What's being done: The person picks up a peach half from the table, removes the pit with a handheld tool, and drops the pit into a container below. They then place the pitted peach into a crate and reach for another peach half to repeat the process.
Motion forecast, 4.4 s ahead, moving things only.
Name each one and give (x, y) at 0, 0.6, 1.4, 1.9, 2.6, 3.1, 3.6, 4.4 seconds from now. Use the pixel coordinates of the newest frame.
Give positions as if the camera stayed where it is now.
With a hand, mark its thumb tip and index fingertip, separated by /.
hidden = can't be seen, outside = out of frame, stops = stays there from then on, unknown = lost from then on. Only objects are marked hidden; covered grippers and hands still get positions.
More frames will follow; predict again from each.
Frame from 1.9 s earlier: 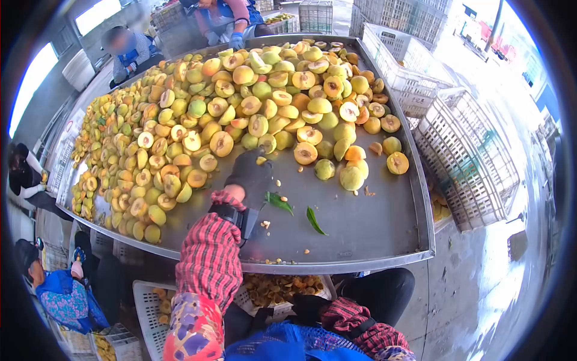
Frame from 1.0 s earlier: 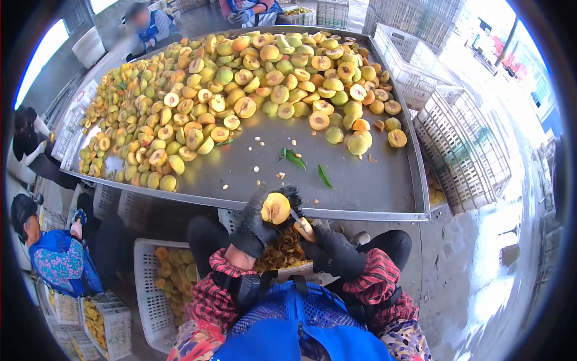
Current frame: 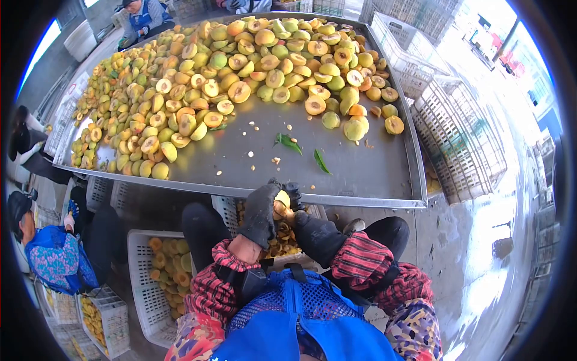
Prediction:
wooden-handled pitting tool: (288, 214) (288, 220) (294, 226) (290, 231) (287, 231) (303, 229) (296, 238) (299, 229)
yellow peach half: (281, 201) (284, 203) (284, 212) (283, 217) (281, 215) (264, 213) hidden hidden
yellow peach half: (213, 119) (213, 119) (213, 119) (213, 119) (213, 119) (213, 119) (213, 119) (240, 146)
left hand: (280, 197)/(280, 191) (283, 198)/(283, 191) (289, 208)/(297, 199) (289, 218)/(293, 206) (268, 200)/(288, 193) (272, 213)/(270, 201) (170, 186)/(168, 189) (241, 137)/(246, 131)
right hand: (295, 225)/(292, 220) (288, 241)/(290, 233) (296, 244)/(293, 238) (292, 248)/(290, 245) (288, 247)/(279, 248) (299, 247)/(299, 248) (293, 251)/(297, 253) (298, 242)/(299, 241)

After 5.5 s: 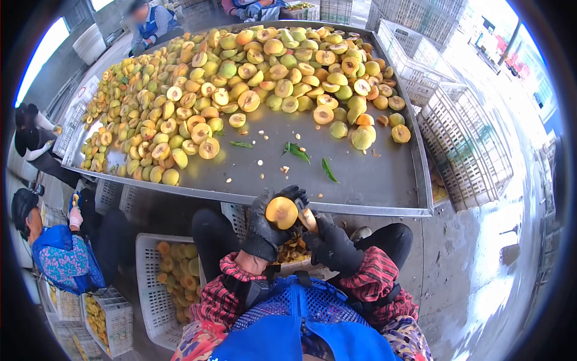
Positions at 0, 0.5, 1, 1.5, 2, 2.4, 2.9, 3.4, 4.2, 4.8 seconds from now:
wooden-handled pitting tool: (307, 218) (295, 225) (294, 231) (293, 235) (294, 239) (295, 236) (306, 235) (304, 249) (310, 220) (294, 223)
yellow peach half: (281, 212) (284, 216) (289, 221) (289, 222) (291, 224) (290, 221) (246, 225) hidden hidden hidden
yellow peach half: (209, 149) (209, 149) (209, 149) (209, 149) (209, 149) (209, 149) (209, 149) (209, 149) (250, 184) (277, 216)
left hand: (267, 191)/(296, 190) (275, 197)/(295, 196) (292, 215)/(293, 207) (291, 212)/(292, 208) (291, 215)/(296, 211) (277, 203)/(300, 201) (232, 204)/(245, 202) (190, 157)/(187, 154) (260, 190)/(260, 167) (254, 197)/(284, 187)
right hand: (304, 236)/(304, 227) (300, 242)/(300, 234) (301, 239)/(302, 239) (296, 258)/(299, 248) (292, 259)/(289, 254) (297, 249)/(289, 253) (302, 255)/(305, 257) (302, 261)/(307, 258) (306, 237)/(302, 229) (295, 241)/(298, 228)

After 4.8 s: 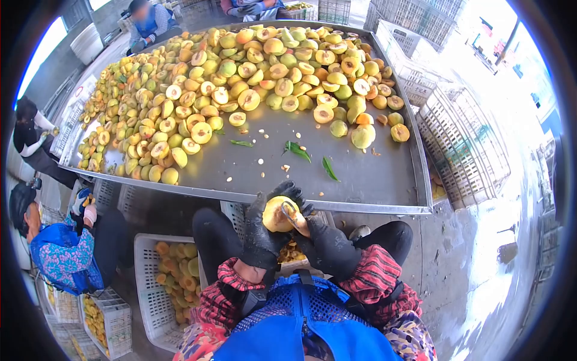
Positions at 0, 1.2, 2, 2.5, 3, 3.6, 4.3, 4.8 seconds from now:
wooden-handled pitting tool: (298, 220) (288, 230) (284, 232) (282, 234) (281, 237) (280, 236) (280, 235) (311, 227)
yellow peach half: (279, 214) (281, 220) (279, 215) (277, 220) (277, 224) (279, 220) (278, 218) (281, 228)
left hand: (257, 195)/(287, 185) (287, 219)/(284, 208) (281, 212)/(276, 202) (283, 219)/(278, 212) (279, 224)/(276, 209) (279, 217)/(272, 203) (276, 213)/(277, 201) (274, 211)/(283, 209)
right hand: (300, 239)/(302, 226) (293, 251)/(297, 238) (282, 252)/(282, 246) (280, 253)/(279, 251) (277, 251)/(279, 255) (278, 249)/(275, 253) (278, 248)/(271, 254) (297, 241)/(300, 232)

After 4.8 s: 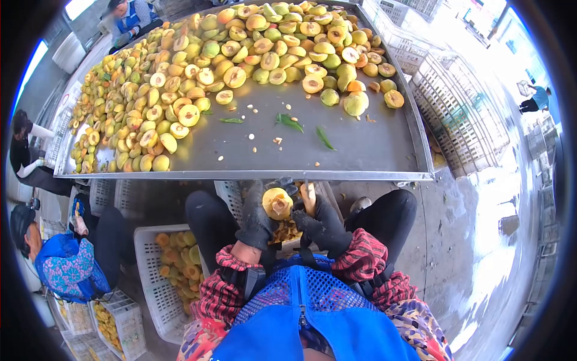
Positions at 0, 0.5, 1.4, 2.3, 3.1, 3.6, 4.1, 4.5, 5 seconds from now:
wooden-handled pitting tool: (308, 198) (321, 190) hidden hidden hidden hidden hidden hidden hidden
yellow-green peach half: (188, 116) (188, 116) (188, 116) (217, 108) (347, 143) (400, 132) stops
yellow-orange peach half: (393, 99) (393, 99) (393, 99) (393, 99) (393, 99) (393, 99) (404, 109) (402, 114) (402, 114)
left hand: (268, 185)/(277, 182) (261, 184)/(292, 185) (175, 119)/(171, 115) (205, 101)/(216, 94) (356, 129)/(357, 130) (394, 100)/(393, 89) (407, 109)/(408, 101) (398, 88)/(397, 77) (399, 67)/(409, 78)
right hand: (294, 214)/(298, 204) (310, 205)/(320, 190) (301, 228)/(303, 228) (301, 224)/(303, 226) (312, 228)/(315, 225) (333, 221)/(325, 212) (318, 227)/(308, 216) (328, 220)/(318, 212) (331, 222)/(321, 215)

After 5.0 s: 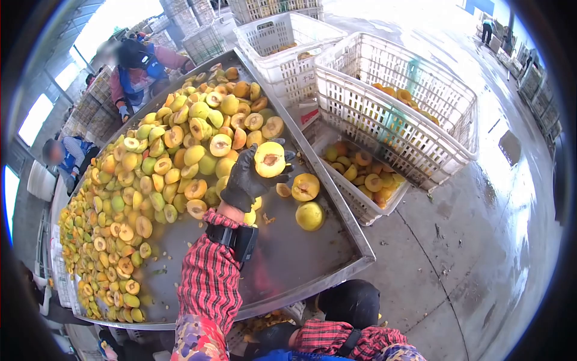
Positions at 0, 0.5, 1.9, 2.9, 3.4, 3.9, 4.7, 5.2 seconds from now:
wooden-handled pitting tool: hidden (250, 348) (211, 342) (205, 350) (217, 350) (205, 359) outside (228, 344)
green-skinned peach half: (270, 160) (230, 223) (202, 336) (205, 329) (217, 333) (211, 332) (208, 331) (185, 344)
left hand: (256, 145)/(282, 143) (203, 212)/(232, 201) (175, 341)/(183, 330) (191, 337)/(190, 330) (209, 342)/(208, 335) (205, 344)/(199, 335) (189, 340)/(191, 329) (159, 349)/(163, 336)
right hand: (260, 349)/(254, 340) (257, 356)/(258, 347) (220, 359)/(219, 348) outside/(213, 355) outside/(228, 356) outside outside (233, 360)/(235, 352)

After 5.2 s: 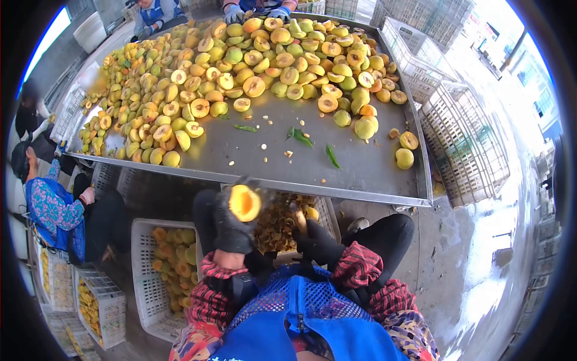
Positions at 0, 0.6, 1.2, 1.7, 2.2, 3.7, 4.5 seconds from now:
wooden-handled pitting tool: (300, 220) hidden hidden (324, 194) (310, 198) (287, 212) (288, 215)
yellow-orange peach half: (327, 103) (327, 103) (328, 108) (302, 171) (297, 190) (285, 196) (286, 197)
left hand: (222, 190)/(240, 178) (295, 112)/(293, 107) (328, 102)/(332, 101) (293, 146)/(317, 147) (281, 167)/(307, 162) (290, 194)/(292, 183) (283, 195)/(279, 183)
right hand: (295, 240)/(297, 234) (308, 245)/(312, 240) (311, 240)/(312, 231) (321, 214)/(324, 200) (310, 220)/(314, 207) (283, 230)/(283, 229) (281, 230)/(278, 232)

